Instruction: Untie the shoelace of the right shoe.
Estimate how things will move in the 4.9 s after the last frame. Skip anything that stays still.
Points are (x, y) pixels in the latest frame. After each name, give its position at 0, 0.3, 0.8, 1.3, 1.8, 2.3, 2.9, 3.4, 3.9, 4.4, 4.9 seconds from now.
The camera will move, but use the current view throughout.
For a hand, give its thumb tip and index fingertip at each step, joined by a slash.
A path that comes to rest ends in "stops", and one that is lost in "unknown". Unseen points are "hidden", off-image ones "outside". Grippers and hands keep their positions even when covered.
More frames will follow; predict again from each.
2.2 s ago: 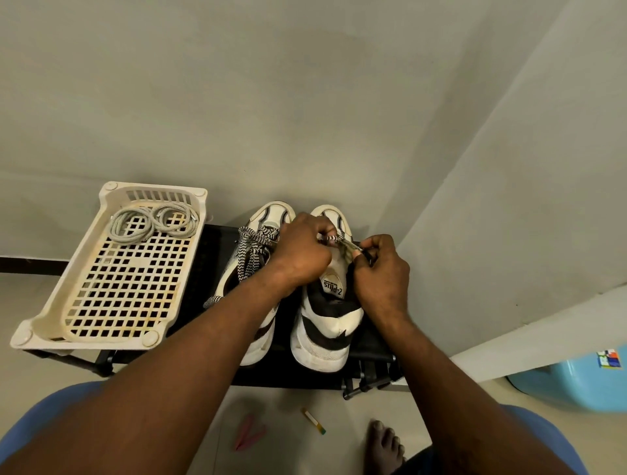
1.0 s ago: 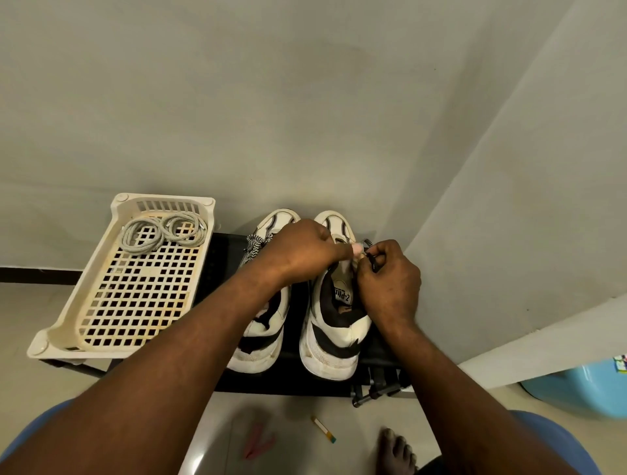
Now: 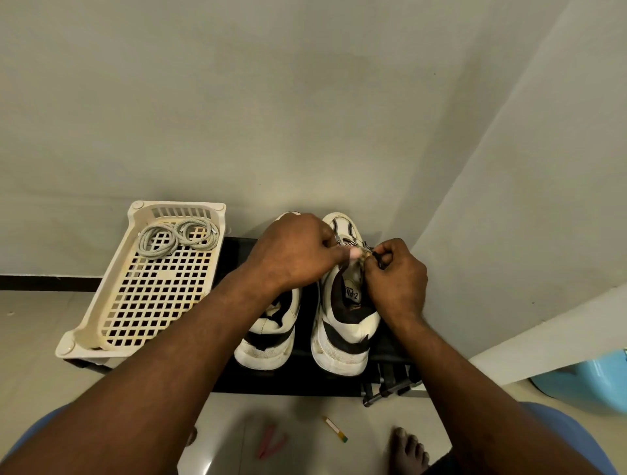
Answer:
black-and-white patterned shoelace: (350, 243) (357, 246) (332, 252) (336, 249) (343, 249) (341, 250) (341, 250) (348, 252) (367, 251) (364, 245) (363, 252)
left hand: (357, 245)/(331, 263) (352, 243)/(338, 262) (327, 228)/(320, 248) (352, 269)/(326, 269) (327, 264)/(324, 257) (329, 263)/(328, 254) (328, 266)/(330, 253) (331, 267)/(332, 250) (331, 268)/(334, 251) (331, 267)/(334, 250) (335, 271)/(342, 236)
right hand: (370, 255)/(376, 252) (370, 255)/(376, 252) (369, 255)/(374, 249) (360, 263)/(348, 239) (360, 243)/(369, 251) (352, 250)/(353, 250) (353, 249)/(354, 253) (348, 256)/(350, 250) (381, 222)/(389, 226) (384, 230)/(379, 234) (369, 241)/(382, 232)

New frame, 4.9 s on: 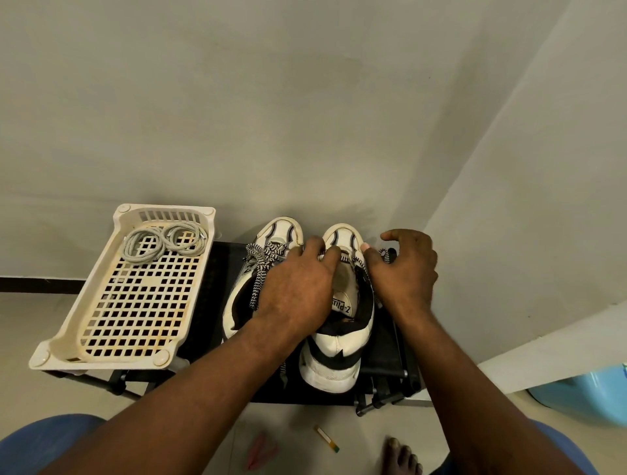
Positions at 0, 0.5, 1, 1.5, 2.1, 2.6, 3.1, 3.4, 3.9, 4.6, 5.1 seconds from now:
black-and-white patterned shoelace: (355, 260) (350, 259) (352, 267) (356, 259) (344, 255) (339, 256) (325, 229) (336, 268) (333, 262) (333, 275) (336, 274)
left hand: (326, 279)/(333, 243) (332, 285)/(342, 245) (335, 284)/(348, 272) (353, 267)/(344, 266) (352, 256)/(353, 261) (338, 266)/(344, 243) (357, 231)/(360, 237) (329, 253)/(339, 249) (325, 250)/(314, 267) (332, 264)/(322, 270) (323, 265)/(329, 251)
right hand: (361, 249)/(375, 239) (356, 263)/(369, 253) (372, 264)/(374, 256) (370, 264)/(371, 258) (353, 268)/(349, 253) (358, 249)/(352, 236) (350, 260)/(349, 250) (363, 256)/(353, 244) (346, 265)/(349, 241) (339, 267)/(333, 254) (343, 256)/(336, 245)

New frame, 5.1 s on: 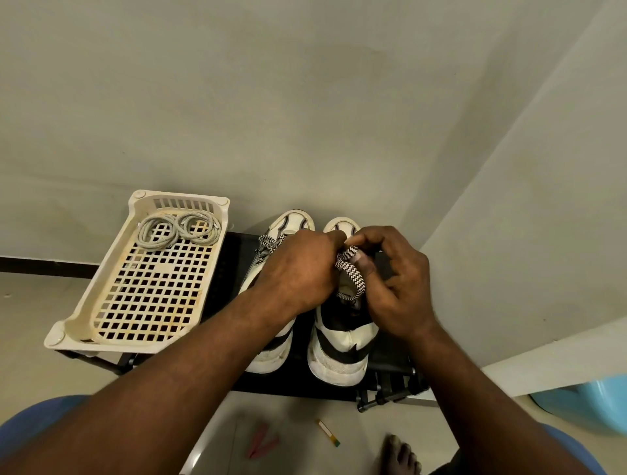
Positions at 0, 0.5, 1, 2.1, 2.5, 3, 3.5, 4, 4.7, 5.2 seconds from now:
black-and-white patterned shoelace: (351, 269) (334, 261) (335, 275) (323, 246) (313, 227) (362, 246) (360, 255) (360, 258) (387, 257) (346, 254)
left hand: (338, 259)/(344, 245) (345, 243)/(326, 267) (323, 258)/(342, 261) (317, 229)/(329, 246) (309, 211)/(323, 221) (325, 239)/(336, 198) (338, 226)/(350, 226) (353, 230)/(353, 233) (370, 258)/(374, 277) (339, 231)/(343, 251)
right hand: (360, 251)/(354, 240) (353, 258)/(343, 251) (357, 251)/(346, 238) (350, 242)/(343, 245) (353, 240)/(344, 256) (366, 246)/(352, 238) (360, 247)/(345, 259) (353, 259)/(333, 275) (391, 239)/(375, 232) (344, 246)/(349, 274)

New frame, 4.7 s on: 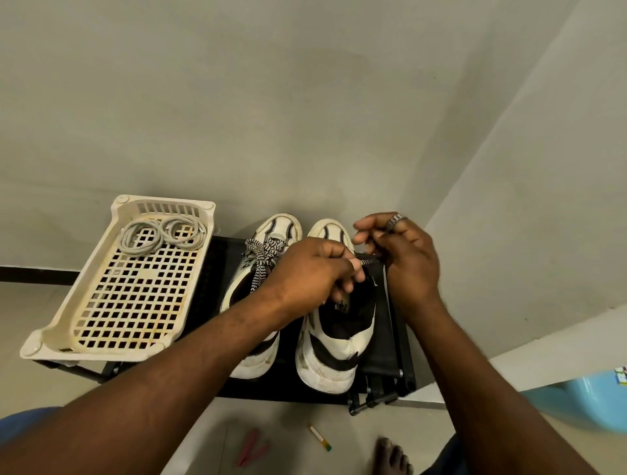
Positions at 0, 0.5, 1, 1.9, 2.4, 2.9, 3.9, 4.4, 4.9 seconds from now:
black-and-white patterned shoelace: (370, 259) (329, 256) (332, 257) (359, 239) (384, 249) (351, 244) (334, 265) (368, 239) (370, 234)
left hand: (353, 260)/(358, 279) (322, 233)/(325, 254) (328, 241)/(324, 241) (348, 240)/(350, 234) (346, 259)/(349, 270) (334, 238)/(335, 264) (334, 249)/(332, 261) (346, 238)/(354, 237) (335, 235)/(348, 225)
right hand: (375, 241)/(358, 234) (327, 248)/(334, 277) (325, 257)/(328, 283) (372, 242)/(368, 261) (403, 224)/(390, 201) (347, 261)/(337, 270) (327, 284)/(324, 303) (396, 230)/(393, 258) (398, 230)/(392, 256)

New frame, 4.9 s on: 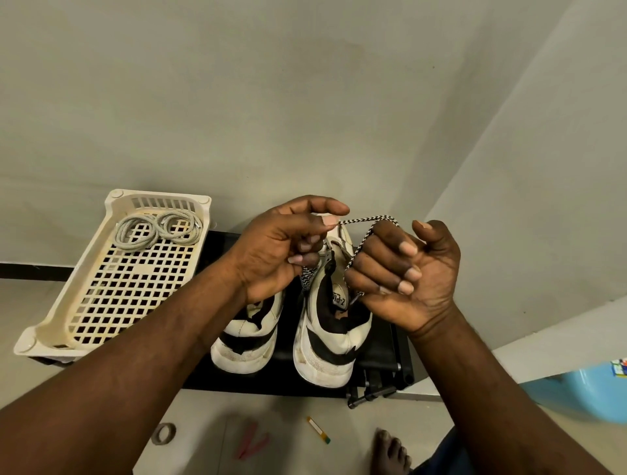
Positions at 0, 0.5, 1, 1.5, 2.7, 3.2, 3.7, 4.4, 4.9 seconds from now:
black-and-white patterned shoelace: (366, 227) (368, 251) (357, 235) (355, 234) (355, 257) (367, 233) (413, 220) (333, 251) (353, 255)
left hand: (332, 229)/(345, 218) (347, 251)/(348, 259) (329, 240)/(341, 257) (325, 203)/(315, 231) (338, 237)/(338, 252) (346, 235)/(349, 228) (357, 255)/(356, 271) (330, 210)/(344, 235) (339, 243)/(353, 246)
right hand: (395, 223)/(388, 249) (424, 219)/(391, 195) (348, 253)/(340, 244) (344, 236)/(362, 267) (392, 206)/(353, 294) (436, 196)/(388, 258) (464, 193)/(410, 185) (313, 263)/(321, 291) (330, 265)/(343, 290)

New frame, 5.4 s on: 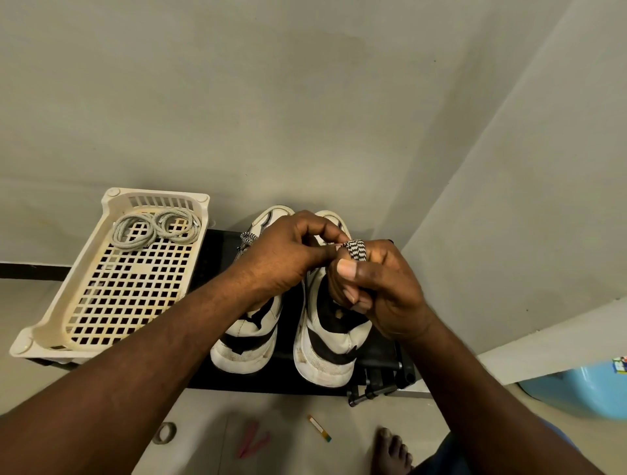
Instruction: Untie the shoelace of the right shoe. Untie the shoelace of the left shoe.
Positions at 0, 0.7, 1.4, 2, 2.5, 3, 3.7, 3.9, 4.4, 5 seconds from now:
black-and-white patterned shoelace: (357, 251) (362, 249) (363, 239) (336, 259) (337, 259) (334, 258) (307, 244) (299, 244) (206, 260) (81, 306)
left hand: (337, 251)/(348, 244) (332, 245)/(343, 245) (349, 244)/(349, 253) (312, 237)/(312, 228) (317, 241)/(330, 245) (299, 247)/(316, 245) (296, 221)/(298, 217) (286, 225)/(281, 217) (187, 259)/(201, 245) (63, 310)/(56, 284)
right hand: (333, 262)/(346, 292) (393, 206)/(338, 279) (373, 229)/(351, 266) (335, 228)/(290, 235) (341, 229)/(294, 246) (331, 221)/(297, 242) (319, 224)/(303, 232) (307, 234)/(309, 222) (217, 246)/(225, 231) (99, 293)/(101, 284)

